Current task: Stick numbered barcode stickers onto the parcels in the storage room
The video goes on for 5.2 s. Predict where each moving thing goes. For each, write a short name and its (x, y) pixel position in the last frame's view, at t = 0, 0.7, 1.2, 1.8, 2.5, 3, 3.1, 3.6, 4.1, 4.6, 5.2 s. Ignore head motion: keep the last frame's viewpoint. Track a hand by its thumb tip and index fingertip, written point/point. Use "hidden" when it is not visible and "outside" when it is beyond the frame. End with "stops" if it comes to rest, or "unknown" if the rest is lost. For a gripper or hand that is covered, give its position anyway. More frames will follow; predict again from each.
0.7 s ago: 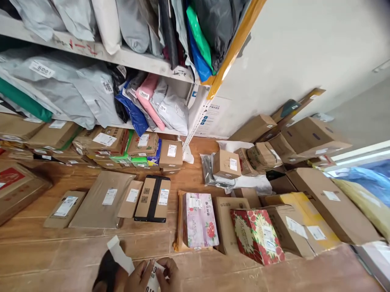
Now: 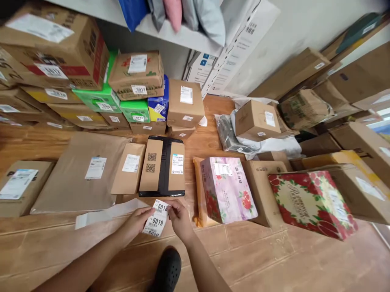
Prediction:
strip of numbered stickers on white backing paper: (152, 225) (133, 230) (122, 227) (105, 222) (92, 223) (91, 242) (88, 246) (91, 225) (87, 225) (83, 225) (67, 232)
barcode sticker 6018: (161, 207) (151, 206) hidden hidden hidden hidden hidden hidden hidden hidden hidden
barcode sticker 6019: (157, 222) (138, 225) (128, 218) (113, 208) (97, 204) (131, 197) (131, 195) hidden hidden hidden hidden
barcode sticker 6020: (153, 234) (130, 236) (120, 229) (108, 219) (93, 218) (99, 231) (96, 236) (96, 215) (92, 212) (90, 213) (97, 214)
left hand: (159, 207)/(162, 212) (136, 228)/(137, 228) unknown
right hand: (167, 206)/(162, 202) (154, 203)/(157, 204) unknown

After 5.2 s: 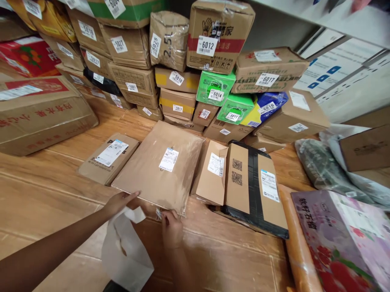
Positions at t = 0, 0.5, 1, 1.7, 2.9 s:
strip of numbered stickers on white backing paper: (128, 223) (129, 219) (144, 225) (151, 212) (143, 199)
left hand: (138, 193)/(131, 200) (141, 190)/(137, 198) (150, 201)/(146, 207) (155, 200)/(149, 207) (141, 188)/(145, 189)
right hand: (164, 214)/(160, 216) (170, 207)/(178, 215) (151, 212)/(149, 209) (155, 202)/(155, 206) (153, 193)/(155, 205)

